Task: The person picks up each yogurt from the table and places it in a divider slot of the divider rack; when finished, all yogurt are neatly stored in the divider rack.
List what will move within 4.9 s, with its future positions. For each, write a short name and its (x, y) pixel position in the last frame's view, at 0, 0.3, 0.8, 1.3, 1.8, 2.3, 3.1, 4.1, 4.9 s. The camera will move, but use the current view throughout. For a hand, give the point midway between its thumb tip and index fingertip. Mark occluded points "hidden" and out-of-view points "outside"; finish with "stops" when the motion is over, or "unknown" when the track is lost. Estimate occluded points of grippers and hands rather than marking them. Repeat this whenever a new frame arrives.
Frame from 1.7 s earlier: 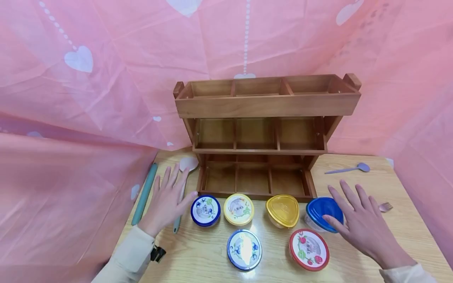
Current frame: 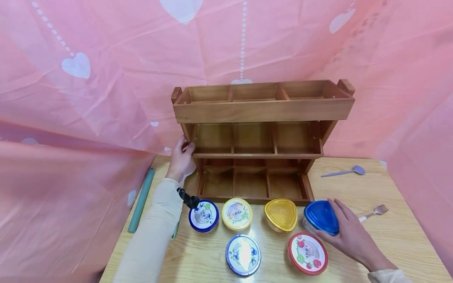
yogurt cup with blue triangular lid: (321, 218) (321, 217) (326, 217) (322, 197) (302, 184) (292, 177) stops
right hand: (328, 216) (329, 216) (333, 214) (330, 195) (311, 181) (301, 173) (299, 174) (298, 202) (288, 213)

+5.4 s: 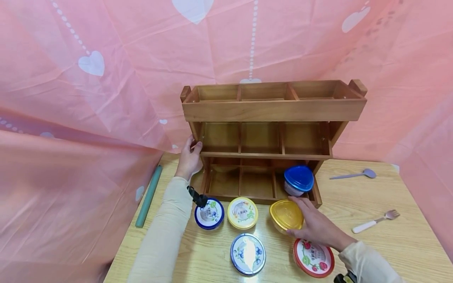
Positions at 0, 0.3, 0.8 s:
yogurt cup with yellow triangular lid: (287, 215) (288, 208) (279, 191)
right hand: (294, 214) (295, 206) (288, 191)

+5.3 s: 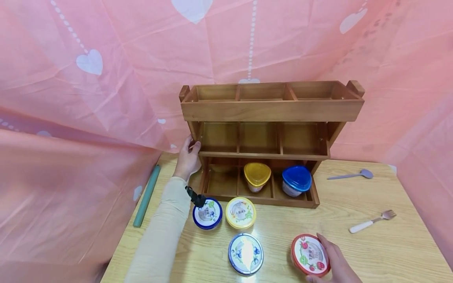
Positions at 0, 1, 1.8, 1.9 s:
strawberry yogurt cup with round red lid: (310, 255) (304, 235) (263, 196) (255, 193)
right hand: (320, 255) (311, 235) (271, 197) (264, 195)

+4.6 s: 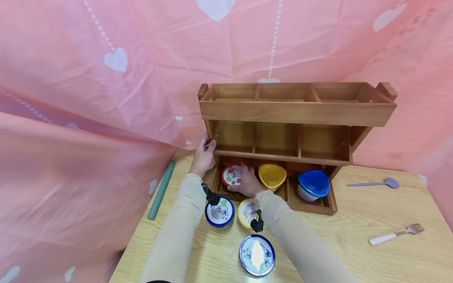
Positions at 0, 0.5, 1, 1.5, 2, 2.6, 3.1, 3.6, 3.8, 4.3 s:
yogurt cup with round yellow lid: (249, 214) (249, 214) (249, 214) (249, 214) (249, 214) (253, 214) (253, 213) (262, 211) (271, 212) (290, 207)
right hand: (242, 173) (242, 181) (257, 198) (271, 211) (271, 213) (264, 212) (263, 212) (272, 211) (281, 212) (301, 207)

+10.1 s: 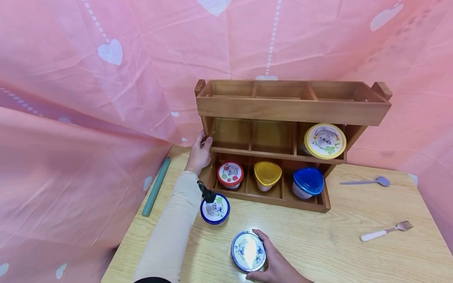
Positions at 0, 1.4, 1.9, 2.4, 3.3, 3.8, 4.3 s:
blueberry yogurt cup with round blue lid: (248, 252) (271, 195) (279, 162) (275, 139) stops
right hand: (257, 248) (281, 196) (290, 164) (285, 139) (284, 136) (286, 139) (289, 149)

